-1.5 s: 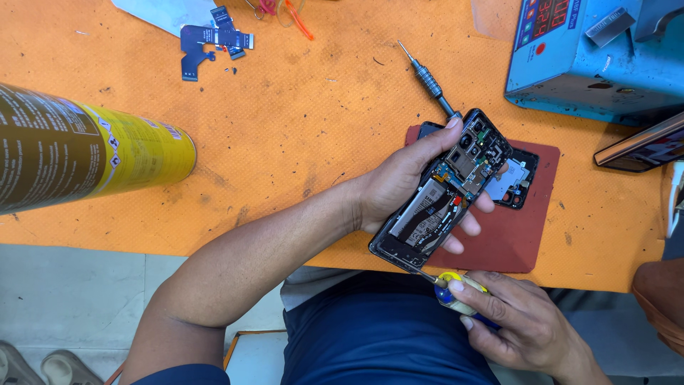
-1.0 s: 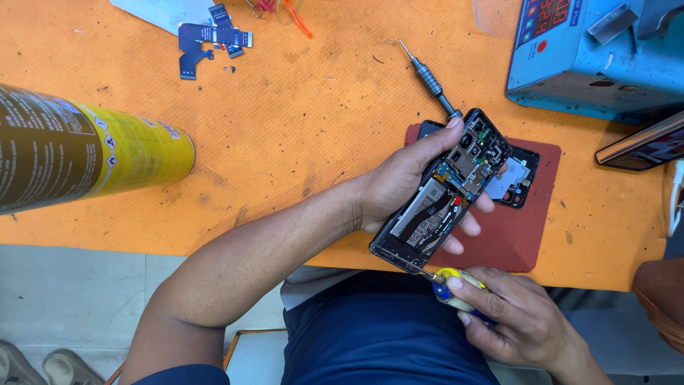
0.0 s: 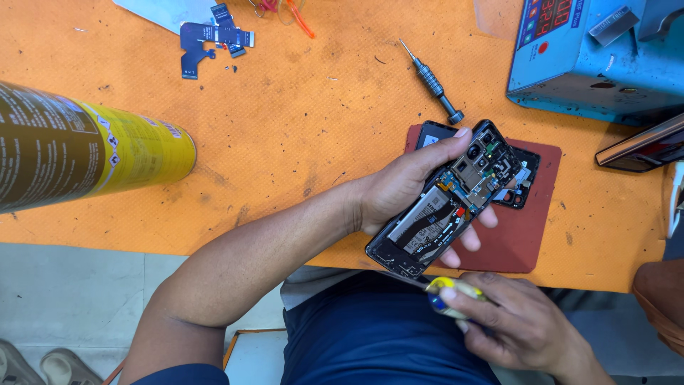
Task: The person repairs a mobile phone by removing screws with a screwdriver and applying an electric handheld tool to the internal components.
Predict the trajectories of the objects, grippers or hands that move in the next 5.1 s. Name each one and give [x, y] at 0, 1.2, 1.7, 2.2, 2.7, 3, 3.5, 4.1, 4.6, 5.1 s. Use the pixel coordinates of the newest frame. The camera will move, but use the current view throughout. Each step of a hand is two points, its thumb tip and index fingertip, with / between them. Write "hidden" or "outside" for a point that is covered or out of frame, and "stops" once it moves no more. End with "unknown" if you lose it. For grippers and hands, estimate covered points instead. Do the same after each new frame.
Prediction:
opened smartphone with exposed battery and board: [445, 200] [437, 192] [375, 210] [369, 238] [394, 264] [394, 264] [394, 264] [387, 228] [388, 215] [392, 207]
blue and yellow electric rotary tool: [451, 299] [446, 298] [498, 304] [494, 292] [457, 325] [461, 324] [462, 338] [496, 295] [419, 282] [407, 281]
left hand: [459, 128]/[502, 196] [454, 125]/[489, 172] [395, 181]/[413, 177] [362, 201]/[359, 165] [381, 346]/[369, 335] [378, 342]/[364, 329] [362, 355]/[346, 357] [380, 263]/[349, 211] [357, 269]/[309, 217] [360, 271]/[315, 218]
right hand: [467, 326]/[449, 292] [467, 329]/[445, 292] [501, 330]/[506, 290] [496, 310]/[497, 268] [482, 342]/[446, 305] [485, 341]/[443, 313] [474, 355]/[444, 337] [496, 314]/[496, 271] [428, 300]/[412, 256] [419, 301]/[395, 254]

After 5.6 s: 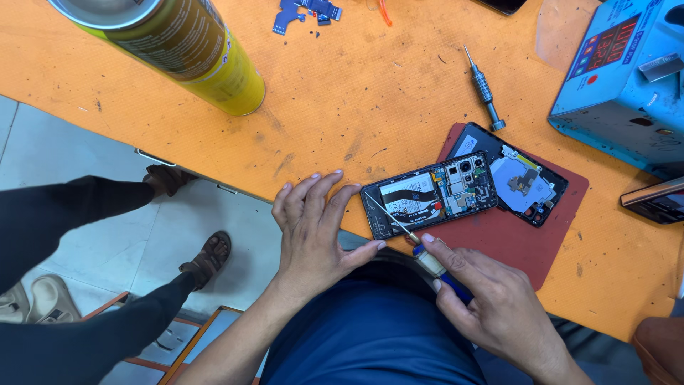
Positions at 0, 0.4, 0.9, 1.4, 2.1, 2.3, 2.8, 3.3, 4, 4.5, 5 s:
blue and yellow electric rotary tool: [432, 263] [431, 263] [431, 263] [430, 263] [429, 263] [429, 263] [429, 265] [430, 269] [432, 275] [432, 273] [436, 281]
right hand: [438, 288]/[427, 234] [438, 288]/[428, 233] [437, 285]/[427, 233] [437, 286]/[426, 232] [437, 285]/[426, 233] [436, 285]/[425, 234] [435, 286]/[422, 235] [435, 290]/[425, 237] [440, 298]/[429, 247] [442, 297]/[429, 244] [442, 300]/[435, 256]

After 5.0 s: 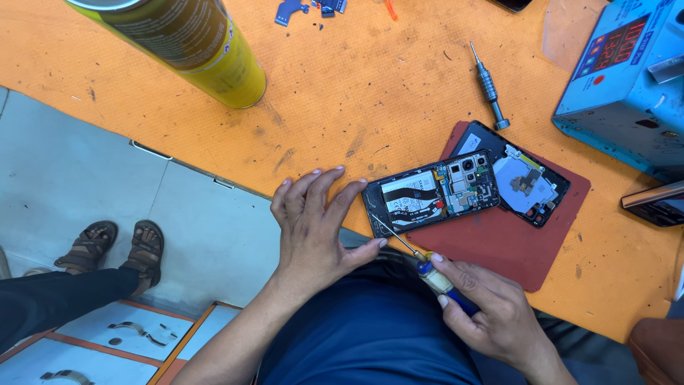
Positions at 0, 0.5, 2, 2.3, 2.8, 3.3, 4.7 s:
blue and yellow electric rotary tool: [437, 280] [435, 272] [433, 273] [432, 271] [434, 276] [446, 313] [432, 278]
right hand: [442, 299]/[436, 256] [440, 294]/[434, 244] [442, 295]/[432, 244] [441, 295]/[431, 243] [447, 301]/[432, 249] [469, 348]/[433, 301] [438, 302]/[436, 253]

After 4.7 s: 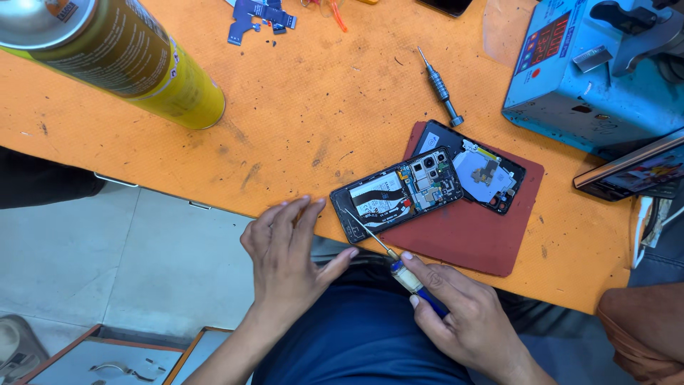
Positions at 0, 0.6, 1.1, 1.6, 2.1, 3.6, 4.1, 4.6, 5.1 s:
blue and yellow electric rotary tool: [407, 279] [405, 284] [409, 285] [402, 274] [404, 275] [412, 267] [411, 267] [420, 261] [421, 259]
left hand: [350, 255]/[318, 202] [358, 253]/[325, 194] [358, 253]/[326, 194] [358, 254]/[326, 195] [359, 254]/[326, 194] [359, 255]/[326, 196] [357, 255]/[327, 197] [329, 198]/[327, 186] [331, 199]/[327, 189]
right hand: [416, 302]/[408, 254] [416, 307]/[402, 259] [419, 310]/[405, 260] [410, 298]/[401, 247] [413, 301]/[400, 246] [424, 289]/[405, 243] [423, 289]/[405, 243] [429, 282]/[419, 237] [429, 280]/[420, 234]

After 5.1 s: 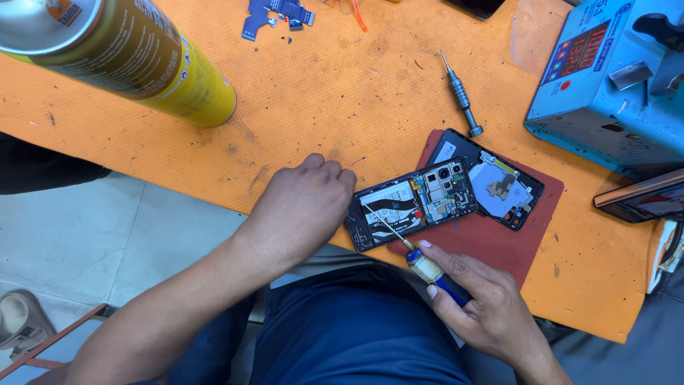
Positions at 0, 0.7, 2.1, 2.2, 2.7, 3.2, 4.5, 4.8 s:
blue and yellow electric rotary tool: [425, 268] [426, 260] [437, 195] [435, 190] [441, 184] [434, 177] [424, 271] [414, 274]
left hand: [336, 201]/[332, 191] [322, 196]/[315, 190] [358, 258]/[329, 194] [359, 257]/[329, 194] [358, 257]/[329, 193] [358, 259]/[330, 194] [360, 256]/[336, 191] [359, 258]/[338, 191]
right hand: [432, 290]/[426, 242] [435, 284]/[421, 234] [465, 217]/[420, 182] [459, 213]/[411, 176] [468, 204]/[420, 171] [460, 191]/[419, 172] [432, 297]/[424, 249] [424, 299]/[414, 250]

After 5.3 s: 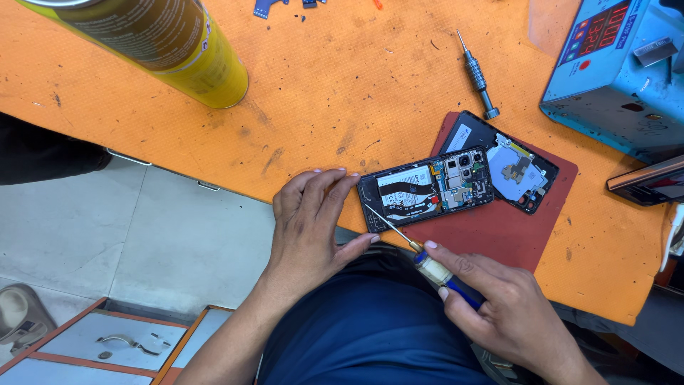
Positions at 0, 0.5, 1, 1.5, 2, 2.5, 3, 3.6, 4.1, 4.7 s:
blue and yellow electric rotary tool: [435, 269] [438, 272] [440, 272] [441, 273] [441, 277] [446, 277] [448, 276] [441, 278] [451, 305] [451, 321]
left hand: [374, 244]/[354, 177] [373, 244]/[352, 177] [373, 244]/[353, 176] [372, 245]/[354, 177] [373, 246]/[354, 177] [372, 246]/[353, 177] [373, 246]/[352, 179] [371, 243]/[355, 179] [354, 294]/[374, 267] [346, 300]/[336, 301]
right hand: [445, 295]/[426, 235] [450, 297]/[433, 243] [451, 297]/[434, 242] [452, 301]/[434, 244] [454, 308]/[436, 250] [457, 306]/[439, 252] [464, 305]/[440, 248] [460, 302]/[437, 256] [472, 338]/[436, 290] [478, 356]/[430, 313]

